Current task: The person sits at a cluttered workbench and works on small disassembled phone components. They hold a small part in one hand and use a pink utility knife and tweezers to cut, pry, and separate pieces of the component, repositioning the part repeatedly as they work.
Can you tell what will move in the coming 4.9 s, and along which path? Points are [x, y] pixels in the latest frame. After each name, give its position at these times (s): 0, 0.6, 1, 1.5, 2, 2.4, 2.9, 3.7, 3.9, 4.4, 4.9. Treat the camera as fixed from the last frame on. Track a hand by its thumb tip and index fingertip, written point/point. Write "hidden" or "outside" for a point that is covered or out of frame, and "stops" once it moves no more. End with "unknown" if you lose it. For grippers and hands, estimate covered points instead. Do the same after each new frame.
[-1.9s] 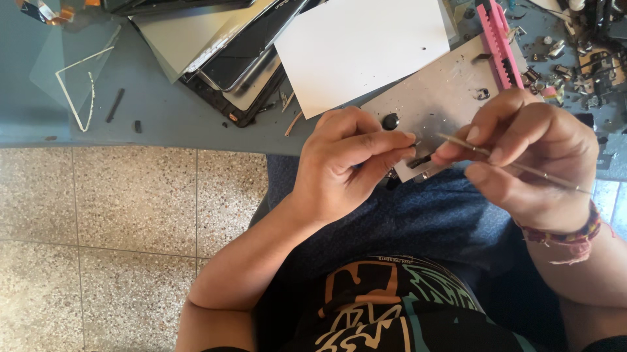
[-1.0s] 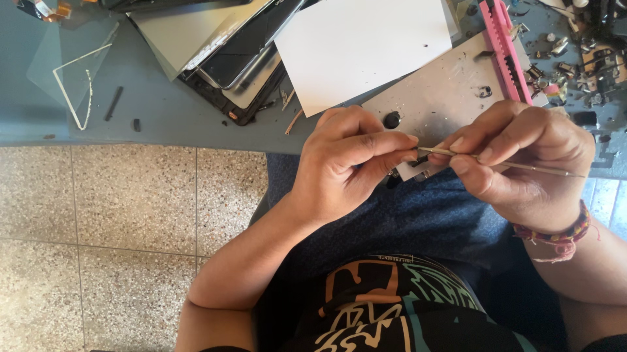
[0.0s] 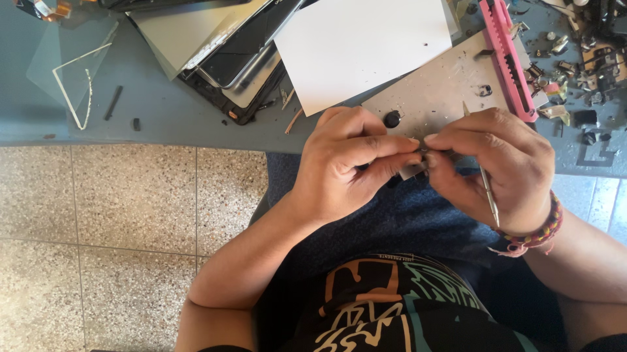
thin metal tool: [482, 168] [470, 168] [475, 168] [470, 169] [479, 165] [485, 165] [471, 168] [457, 170] [458, 171] [477, 173] [545, 125]
tiny dark phone part: [422, 149] [426, 156] [426, 155] [420, 152] [422, 155] [418, 160] [415, 158] [412, 160] [410, 160] [408, 149] [411, 140]
left hand: [415, 165]/[413, 147] [418, 170]/[416, 155] [418, 169]/[415, 152] [417, 167]/[412, 152] [413, 172]/[412, 156] [408, 169]/[407, 158] [406, 164]/[405, 156] [401, 163]/[399, 158] [399, 163]/[398, 157] [402, 158]/[399, 149] [404, 149]/[406, 137]
right hand: [433, 148]/[436, 137] [436, 151]/[440, 149] [438, 149]/[442, 148] [426, 149]/[430, 146] [422, 152]/[441, 142] [429, 153]/[444, 142] [426, 156]/[429, 146] [423, 160]/[431, 152] [423, 158]/[431, 151] [448, 163]/[469, 163] [511, 116]/[532, 98]

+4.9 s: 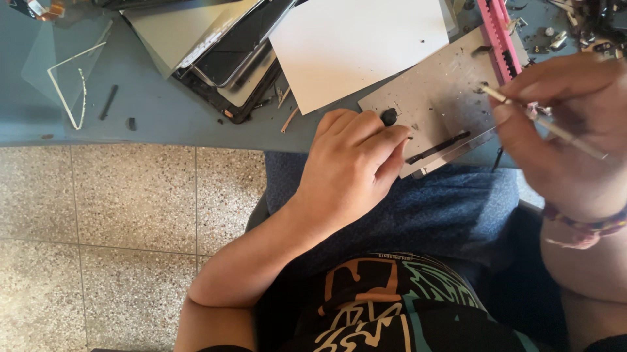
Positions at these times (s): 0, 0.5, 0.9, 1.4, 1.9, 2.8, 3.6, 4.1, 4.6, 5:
thin metal tool: hidden [612, 69] [612, 52] [612, 32] [585, 45] stops
small phone component with black wire: hidden hidden hidden hidden hidden [530, 69] [568, 47] [498, 119] [429, 143] [424, 142]
left hand: [402, 147]/[404, 135] [401, 153]/[404, 141] [405, 160]/[409, 140] [406, 161]/[414, 135] [407, 159]/[414, 134] [406, 157]/[410, 136] [406, 157]/[408, 139] [409, 155]/[410, 140] [424, 171]/[417, 139] [423, 163]/[415, 140]
right hand: [509, 112]/[531, 95] [584, 73]/[600, 57] [579, 64]/[597, 44] [569, 66]/[594, 38] [557, 65]/[571, 50] [528, 76]/[548, 60] [585, 67]/[582, 53] [527, 115]/[525, 86] [442, 142]/[447, 126] [440, 145]/[444, 129]

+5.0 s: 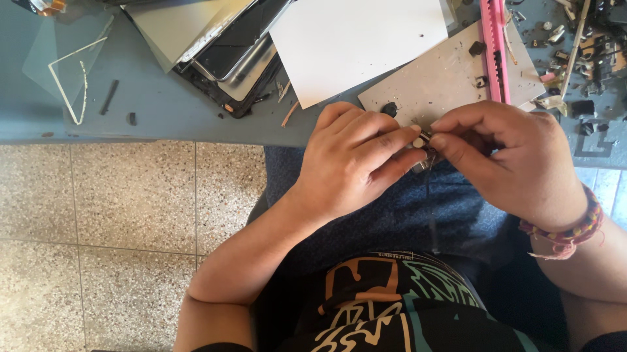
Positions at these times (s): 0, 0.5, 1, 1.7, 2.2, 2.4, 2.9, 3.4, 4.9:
pink utility knife: [496, 54] [496, 54] [483, 52] [461, 64] [602, 83] [567, 159] [543, 185] [536, 189] [525, 200]
thin black strip: [442, 140] [442, 140] [442, 140] [442, 140] [442, 140] [442, 140] [442, 140] [451, 129] [436, 117]
left hand: [422, 159]/[414, 136] [414, 149]/[409, 132] [415, 150]/[409, 127] [415, 149]/[410, 126] [416, 149]/[408, 134] [414, 147]/[404, 135] [413, 148]/[405, 134] [418, 152]/[405, 134] [420, 147]/[404, 129]
right hand: [440, 142]/[443, 126] [490, 99]/[503, 82] [498, 103]/[526, 54] [474, 115]/[493, 73] [557, 93]/[549, 85] [515, 149]/[531, 139] [460, 158]/[476, 147] [454, 155]/[475, 149] [451, 163]/[468, 160]

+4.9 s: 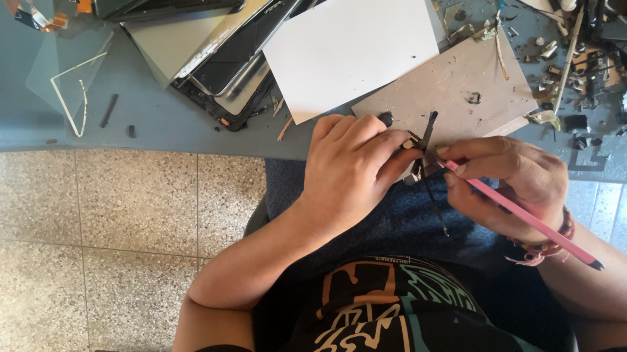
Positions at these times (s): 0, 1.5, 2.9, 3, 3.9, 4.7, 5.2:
pink utility knife: [519, 212] [524, 198] [524, 206] stops
right hand: [447, 173]/[464, 171] [451, 157]/[471, 150] [448, 164]/[470, 156] [448, 166]/[469, 160] stops

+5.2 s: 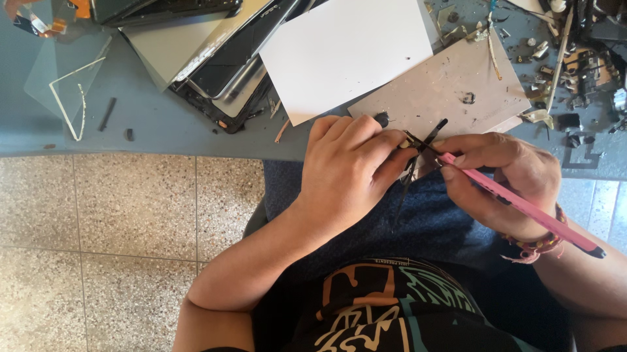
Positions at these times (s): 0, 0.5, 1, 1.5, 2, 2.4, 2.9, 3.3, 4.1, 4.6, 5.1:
pink utility knife: [519, 203] [520, 204] [529, 202] [500, 190] [477, 191] [480, 190] [481, 193] [467, 192] [470, 188] [489, 183] [549, 145]
left hand: [409, 154]/[396, 143] [410, 155]/[396, 143] [415, 160]/[393, 149] [417, 164]/[402, 129] [413, 162]/[401, 139] [413, 163]/[398, 141] [416, 165]/[398, 147] [414, 158]/[401, 147] [403, 158]/[403, 145] [404, 157]/[402, 144] [412, 157]/[406, 138]
right hand: [443, 165]/[462, 160] [449, 164]/[470, 157] [460, 161]/[475, 151] [448, 152]/[471, 141] [423, 162]/[453, 148] [427, 159]/[457, 146] [430, 162]/[462, 150] [416, 166]/[445, 153] [418, 161]/[448, 144] [439, 146]/[464, 135] [497, 104]/[530, 91]

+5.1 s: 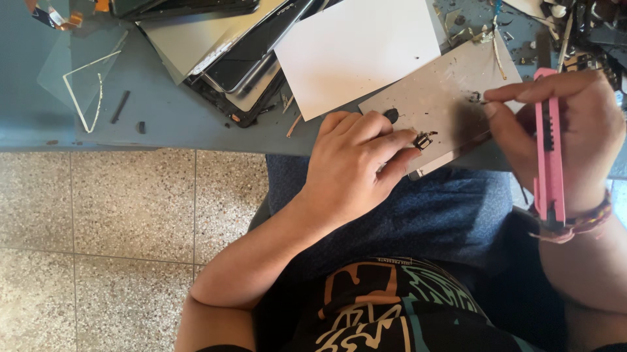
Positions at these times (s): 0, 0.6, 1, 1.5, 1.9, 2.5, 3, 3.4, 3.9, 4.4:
pink utility knife: [550, 145] [484, 183] [481, 180] [500, 186] [494, 190] [508, 181] [488, 177] [532, 180] [568, 193] [552, 190]
small phone component with black wire: [422, 141] [422, 140] [425, 139] [426, 145] [422, 151] [435, 142] [437, 132] [431, 134] stops
left hand: [417, 156]/[410, 138] [414, 154]/[409, 144] [413, 150]/[411, 137] [426, 175]/[412, 146] [420, 170]/[416, 145] [416, 162]/[410, 141] [415, 160]/[412, 141] [413, 159]/[417, 144] [413, 163]/[414, 150] [425, 174]/[422, 149]
right hand: [499, 106]/[531, 93] [436, 157]/[457, 143] [433, 143]/[459, 138] [445, 148]/[474, 140] [433, 158]/[464, 147] [450, 142]/[478, 133] [449, 135]/[477, 135] [480, 139]/[506, 131] [524, 184]/[487, 151] [455, 167]/[476, 154]

